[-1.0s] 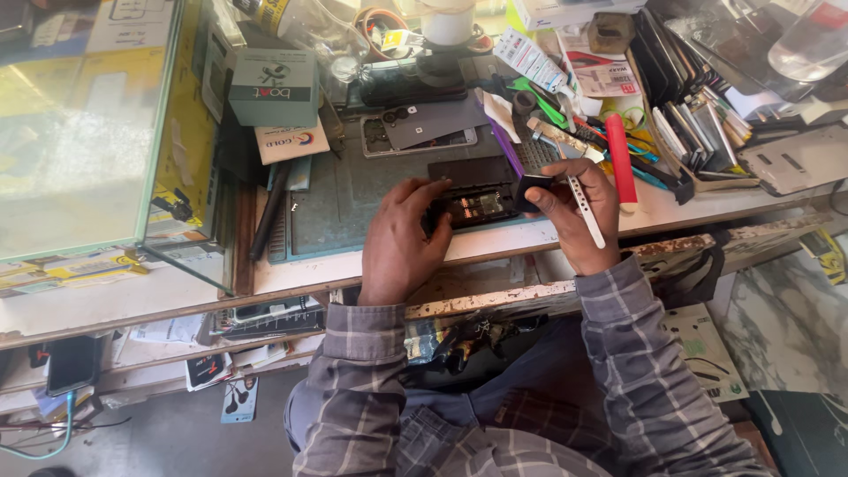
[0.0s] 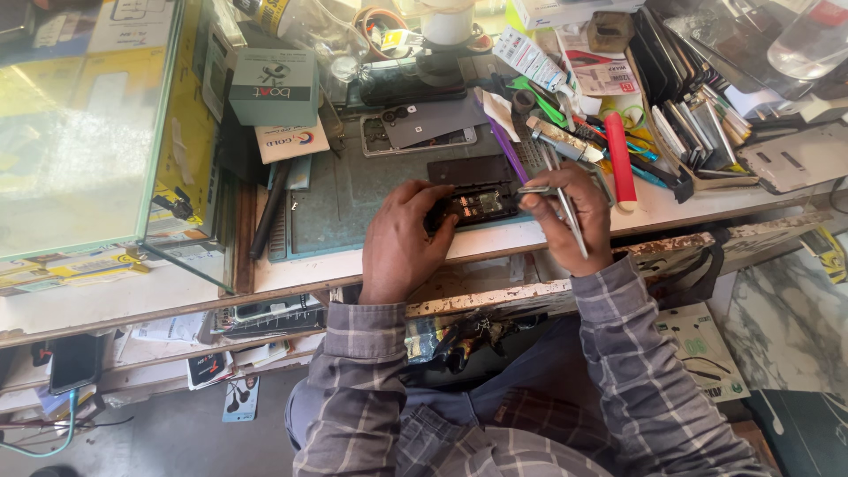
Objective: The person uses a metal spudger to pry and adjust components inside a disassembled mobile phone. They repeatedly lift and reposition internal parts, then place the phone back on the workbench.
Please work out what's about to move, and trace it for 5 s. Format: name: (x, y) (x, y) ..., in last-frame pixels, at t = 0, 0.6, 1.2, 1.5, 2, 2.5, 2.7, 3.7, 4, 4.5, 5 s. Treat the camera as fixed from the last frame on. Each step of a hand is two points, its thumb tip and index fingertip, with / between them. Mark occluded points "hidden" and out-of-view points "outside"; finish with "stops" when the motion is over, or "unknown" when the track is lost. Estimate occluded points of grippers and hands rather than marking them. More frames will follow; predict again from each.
opened black mobile phone: (473, 205) (473, 205) (471, 205) (473, 206) (439, 197) (434, 193) (436, 195) (454, 207) stops
metal tweezers: (568, 215) (604, 202) (618, 177) (609, 181) (612, 182) (604, 186) (600, 188) (581, 211) (540, 210) (515, 219) (506, 228)
black phone battery: (535, 191) (555, 187) (575, 169) (556, 174) (566, 170) (555, 176) (560, 176) (531, 201) (491, 211) (472, 215) (468, 213)
left hand: (452, 219)/(446, 189) (466, 221)/(428, 192) (465, 229)/(436, 185) (460, 236)/(446, 189) (428, 200)/(420, 190) (425, 194)/(405, 170) (431, 201)/(403, 160) (454, 221)/(438, 190) (455, 225)/(441, 188) (447, 229)/(445, 188) (456, 223)/(440, 188)
right hand: (524, 199)/(530, 186) (571, 171)/(568, 168) (595, 159)/(596, 146) (572, 167)/(582, 150) (572, 169)/(584, 143) (559, 177)/(573, 150) (560, 183)/(573, 154) (519, 204)/(548, 186) (492, 220)/(510, 205) (473, 222)/(491, 202) (471, 236)/(479, 212)

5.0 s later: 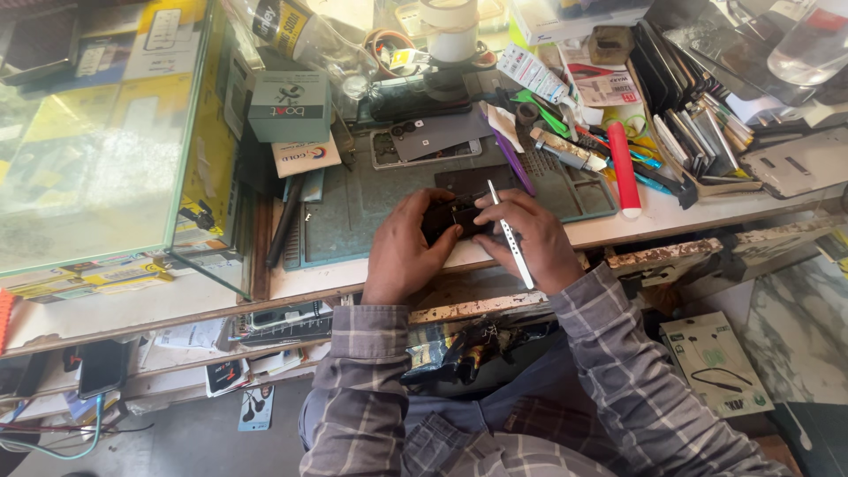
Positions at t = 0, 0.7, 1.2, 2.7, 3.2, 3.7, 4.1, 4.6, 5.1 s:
metal tweezers: (510, 236) (516, 238) (526, 238) (573, 206) (545, 218) (534, 226) (536, 229) (533, 224) (531, 224)
right hand: (476, 244)/(483, 221) (482, 236)/(493, 220) (501, 222)/(502, 218) (535, 192)/(521, 180) (512, 212)/(517, 204) (500, 218)/(504, 212) stops

